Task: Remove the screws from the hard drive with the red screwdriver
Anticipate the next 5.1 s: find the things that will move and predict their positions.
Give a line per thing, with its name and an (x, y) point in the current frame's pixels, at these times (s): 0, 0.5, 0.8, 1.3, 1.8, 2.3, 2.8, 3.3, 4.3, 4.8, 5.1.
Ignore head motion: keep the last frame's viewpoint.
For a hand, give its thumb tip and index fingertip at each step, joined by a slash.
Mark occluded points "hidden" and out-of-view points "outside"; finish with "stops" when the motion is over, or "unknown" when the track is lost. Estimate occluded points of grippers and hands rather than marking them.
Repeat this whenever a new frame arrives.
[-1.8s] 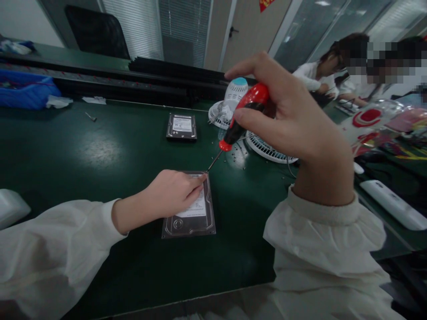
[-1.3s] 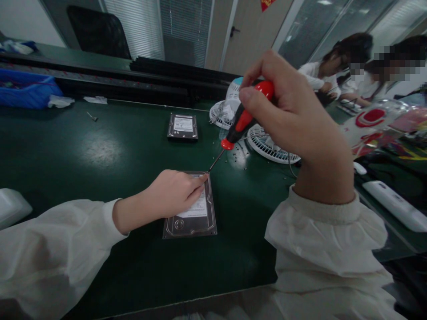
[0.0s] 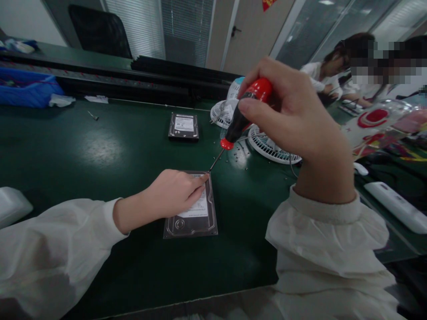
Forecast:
right hand: (241, 103)/(245, 104) (242, 105)/(242, 102) (238, 101)/(244, 102) (244, 111)/(245, 94) (237, 109)/(234, 104) (232, 104)/(234, 105) (235, 117)/(234, 113) (238, 101)/(243, 109) (238, 102)/(246, 112) (237, 108)/(244, 107) (234, 105)/(243, 113)

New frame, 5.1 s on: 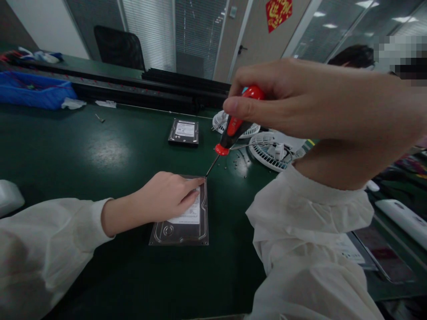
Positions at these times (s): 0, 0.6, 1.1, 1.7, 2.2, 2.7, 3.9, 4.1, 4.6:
red and black screwdriver: (232, 132) (236, 129) (235, 126) (235, 130) (235, 132) (244, 137) (234, 131) stops
right hand: (225, 106)/(238, 117) (237, 116)/(238, 107) (237, 107)/(235, 111) (240, 115)/(220, 102) (239, 115)/(221, 113) (246, 126)/(223, 110) (243, 121)/(220, 104) (232, 117)/(218, 106) (239, 115)/(222, 106)

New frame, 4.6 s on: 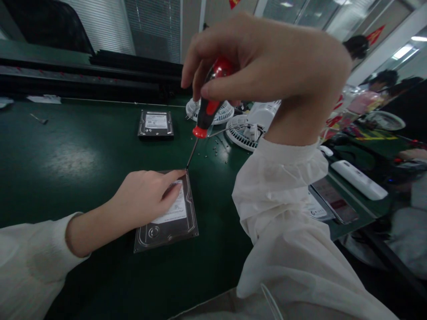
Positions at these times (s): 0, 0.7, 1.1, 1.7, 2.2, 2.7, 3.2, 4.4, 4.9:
right hand: (206, 94)/(186, 86) (205, 95)/(186, 80) (211, 99)/(189, 81) (202, 85)/(187, 78) (207, 93)/(192, 81) (209, 104)/(187, 76) (199, 93)/(185, 81) (207, 103)/(189, 75) (199, 103)/(189, 79)

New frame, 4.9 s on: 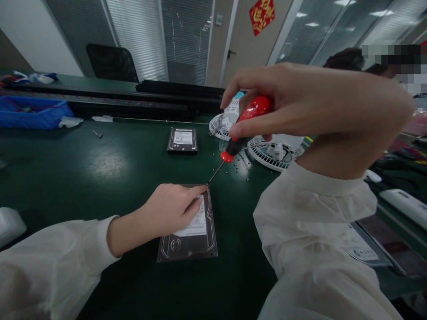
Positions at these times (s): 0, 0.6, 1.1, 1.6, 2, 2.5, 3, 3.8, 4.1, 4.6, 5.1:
red and black screwdriver: (236, 142) (237, 137) (230, 136) (226, 133) (223, 132) (221, 132) (218, 134) (222, 136) (220, 137) (226, 137) (227, 138)
left hand: (200, 199)/(205, 187) (201, 199)/(206, 188) (201, 199)/(206, 187) (201, 198)/(206, 187) (201, 198)/(206, 187) (198, 198)/(203, 194) (197, 198)/(203, 193) (195, 197)/(201, 195) (195, 197)/(200, 196) stops
right hand: (230, 132)/(221, 109) (223, 119)/(232, 122) (226, 129)/(227, 118) (221, 121)/(225, 115) (213, 113)/(227, 114) (210, 114)/(220, 111) (209, 120)/(218, 117) (215, 101)/(216, 91) (219, 106)/(223, 85) (222, 110)/(229, 104) (230, 110)/(237, 89)

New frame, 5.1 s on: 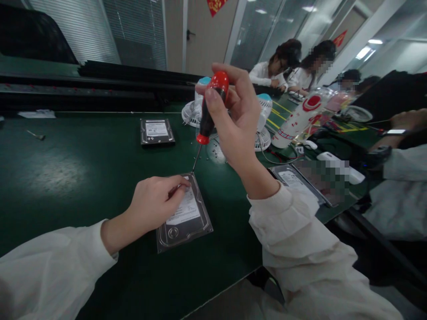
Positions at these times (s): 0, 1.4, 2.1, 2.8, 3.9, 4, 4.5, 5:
red and black screwdriver: (207, 122) (199, 118) (204, 121) (208, 123) (215, 127) (213, 127) (218, 129) (217, 131)
left hand: (183, 186)/(187, 186) (186, 186)/(189, 187) (186, 187)/(189, 187) (186, 189)/(190, 188) (186, 183)/(184, 173) (186, 183)/(184, 174) (184, 185)/(185, 177) (183, 186)/(186, 180)
right hand: (208, 93)/(211, 71) (197, 94)/(190, 82) unknown

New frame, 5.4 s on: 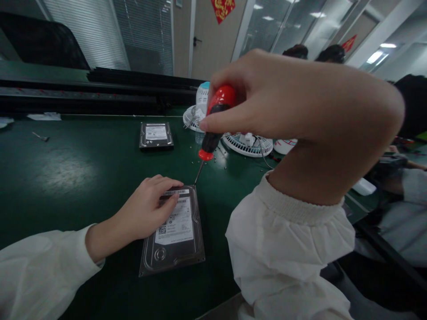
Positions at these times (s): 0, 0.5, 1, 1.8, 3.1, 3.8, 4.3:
right hand: (200, 124)/(220, 122) (200, 123)/(217, 120) (198, 128)/(218, 123) (203, 126)/(221, 119) (195, 120)/(206, 117) unknown

